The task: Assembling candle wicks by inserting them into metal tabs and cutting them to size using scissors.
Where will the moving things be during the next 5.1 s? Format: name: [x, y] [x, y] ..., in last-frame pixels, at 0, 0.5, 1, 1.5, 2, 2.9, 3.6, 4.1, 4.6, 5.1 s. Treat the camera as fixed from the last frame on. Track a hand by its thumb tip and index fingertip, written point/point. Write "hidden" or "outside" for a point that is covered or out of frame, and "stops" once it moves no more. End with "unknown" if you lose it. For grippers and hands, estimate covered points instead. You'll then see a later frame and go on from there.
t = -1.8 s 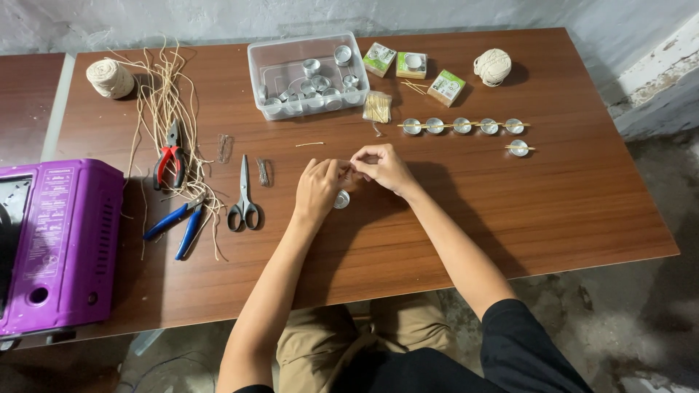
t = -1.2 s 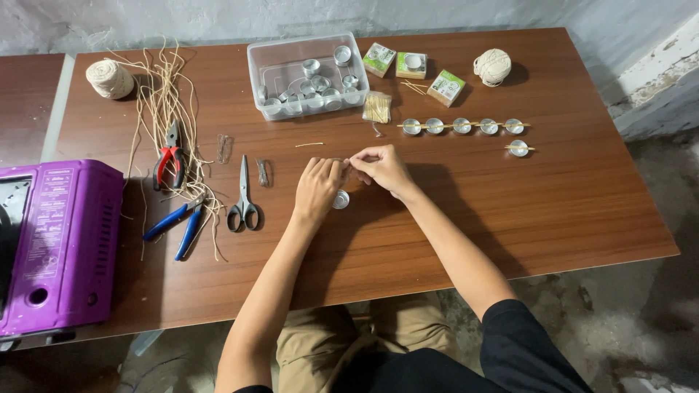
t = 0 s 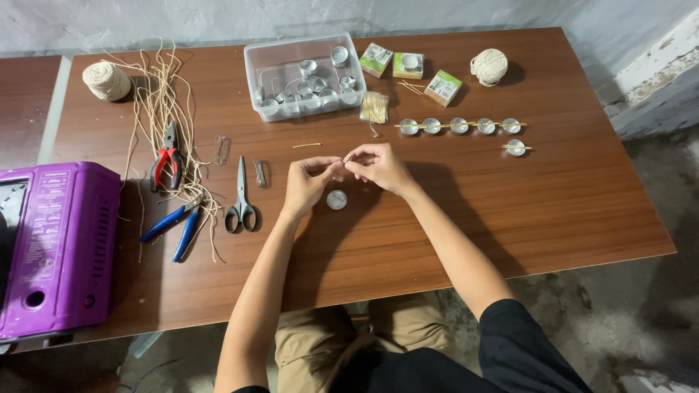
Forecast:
pair of wooden toothpicks: [346, 159] [344, 160] [345, 160] [344, 160] [346, 161] [341, 155] [346, 169] [352, 171] [348, 168] [352, 173]
left hand: [345, 164]/[343, 156] [340, 164]/[343, 157] [340, 163]/[343, 157] [340, 163]/[343, 157] [342, 166]/[344, 161] [336, 159]/[338, 155] [346, 174]/[330, 166] [347, 171]/[332, 164] [342, 168]/[345, 166] [342, 174]/[346, 166]

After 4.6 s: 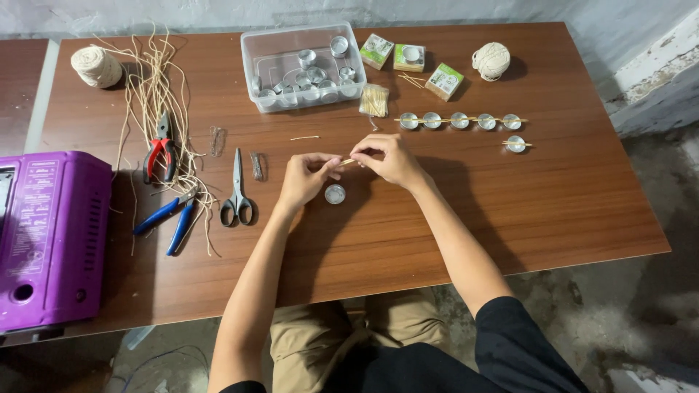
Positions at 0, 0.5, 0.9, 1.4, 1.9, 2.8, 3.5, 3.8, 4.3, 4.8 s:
pair of wooden toothpicks: [347, 162] [351, 167] [356, 164] [341, 146] [338, 159] [343, 148] [336, 155] [341, 155] [340, 165] [348, 169]
left hand: [341, 162]/[344, 159] [341, 168]/[345, 160] [344, 164]/[338, 149] [329, 151]/[316, 142] [332, 159]/[315, 153] [329, 152]/[299, 152] [330, 154]/[313, 159] [333, 156]/[309, 156] [339, 166]/[323, 164] [335, 167]/[334, 172]
right hand: [353, 157]/[351, 154] [355, 162]/[352, 158] [356, 157]/[354, 161] [345, 152]/[343, 148] [351, 157]/[347, 153] [346, 151]/[343, 150] [349, 148]/[350, 150] [347, 161]/[340, 141] [347, 166]/[345, 164] [353, 168]/[353, 168]

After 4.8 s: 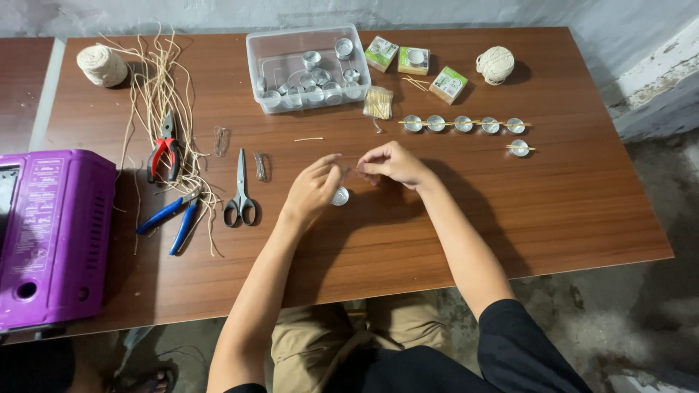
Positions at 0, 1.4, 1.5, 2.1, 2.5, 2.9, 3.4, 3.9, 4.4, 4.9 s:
pair of wooden toothpicks: [353, 169] [348, 156] [347, 155] [347, 152] [349, 152] [351, 145] [357, 157] [348, 156] [346, 161] [357, 163]
red-handled needle-nose pliers: [166, 144] [166, 144] [166, 144] [166, 144] [166, 144] [166, 144] [166, 144] [154, 140] [232, 88] [397, 117]
left hand: [340, 168]/[338, 173] [342, 161]/[320, 170] [343, 160]/[320, 169] [342, 155]/[319, 166] [343, 158]/[319, 163] [343, 155]/[323, 153] [196, 157]/[149, 156] [173, 155]/[148, 168] [237, 122]/[236, 114] [355, 150]/[354, 117]
right hand: [357, 168]/[357, 168] [356, 160]/[355, 153] [354, 156]/[354, 150] [354, 150]/[356, 146] [353, 150]/[354, 149] [349, 149]/[346, 153] [355, 157]/[357, 154] [352, 159]/[350, 156] [350, 159]/[346, 149] [379, 116]/[376, 113]

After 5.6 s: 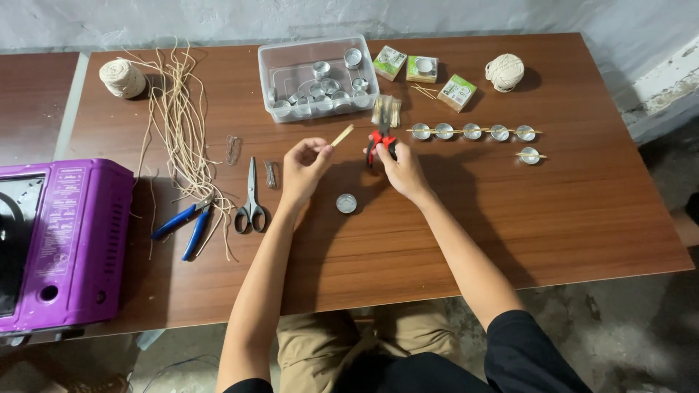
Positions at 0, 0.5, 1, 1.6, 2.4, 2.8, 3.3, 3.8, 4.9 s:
pair of wooden toothpicks: [341, 136] [335, 127] [336, 130] [338, 128] [336, 129] [339, 133] [326, 127] [332, 136] [336, 176]
red-handled needle-nose pliers: [382, 138] [357, 162] [357, 163] [355, 165] [354, 165] [357, 166] [360, 161] [370, 149] [376, 163]
left hand: [332, 149]/[327, 144] [330, 143]/[319, 137] [330, 144]/[324, 135] [329, 146]/[317, 134] [329, 145]/[324, 135] [331, 149]/[320, 134] [319, 141]/[312, 132] [321, 144]/[318, 134] [326, 179]/[322, 168]
right hand: [369, 143]/[367, 151] [352, 172]/[358, 161] [358, 174]/[358, 156] [355, 173]/[363, 168] [356, 174]/[360, 158] [355, 177]/[365, 166] [364, 171]/[370, 151] [361, 155]/[369, 153] [379, 178]/[389, 156]

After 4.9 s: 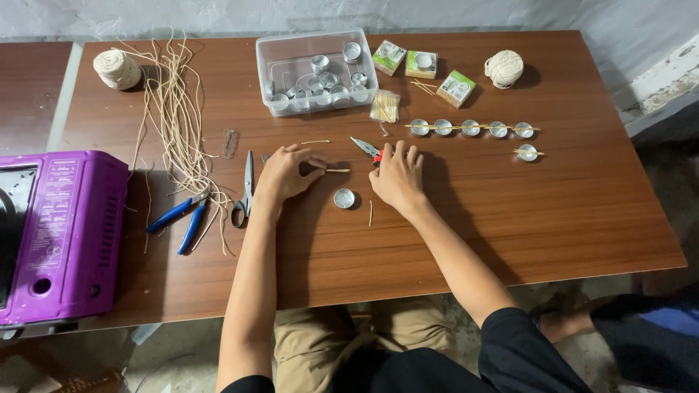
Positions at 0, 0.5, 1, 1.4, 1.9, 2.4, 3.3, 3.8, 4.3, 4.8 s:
pair of wooden toothpicks: [335, 170] [334, 170] [334, 170] [334, 170] [333, 169] [346, 156] [353, 158] [352, 154] [352, 160] [355, 165]
short cut wick piece: [370, 213] [372, 214] [329, 136] [315, 131] stops
left hand: [326, 173]/[321, 162] [289, 146]/[287, 135] [276, 144]/[271, 137] [302, 160]/[298, 154] [327, 170]/[320, 165] [335, 158]/[337, 157] [348, 158]/[347, 156] [346, 156]/[345, 153] [347, 155]/[346, 153] [355, 165]/[350, 157]
right hand: [379, 173]/[389, 151] [378, 209]/[377, 202] [337, 140]/[344, 136] [340, 146]/[344, 142] [342, 171]/[344, 167] [353, 154]/[351, 154] [360, 157]/[360, 154] [360, 153]/[360, 152] [357, 159]/[356, 158] [353, 175]/[351, 170]

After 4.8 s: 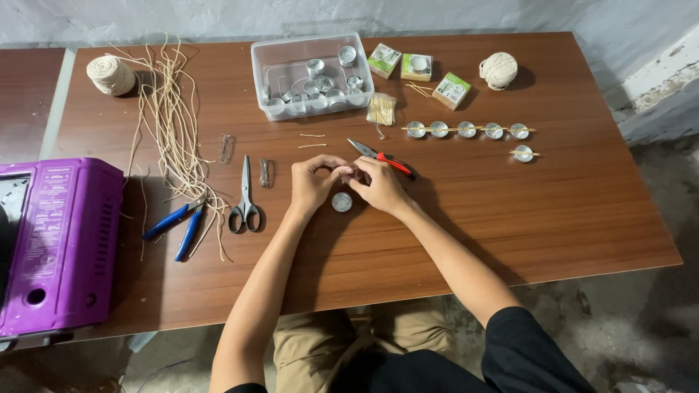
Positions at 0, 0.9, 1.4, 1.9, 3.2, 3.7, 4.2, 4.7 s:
pair of wooden toothpicks: [353, 169] hidden hidden hidden [314, 165] stops
bundle of short metal wires: [264, 172] [264, 172] [264, 172] [264, 172] hidden hidden [265, 151] [267, 152]
left hand: [352, 169]/[347, 161] [349, 170]/[342, 163] [350, 168]/[345, 167] [349, 171]/[343, 170] [307, 165]/[300, 162] [265, 175]/[246, 168] [268, 157]/[260, 153] [261, 177]/[229, 174]
right hand: [351, 180]/[348, 174] [350, 179]/[351, 178] [349, 178]/[352, 179] [348, 178]/[345, 174] [372, 157]/[375, 149] [375, 158]/[383, 150] [373, 168]/[386, 155] [373, 168]/[385, 155]

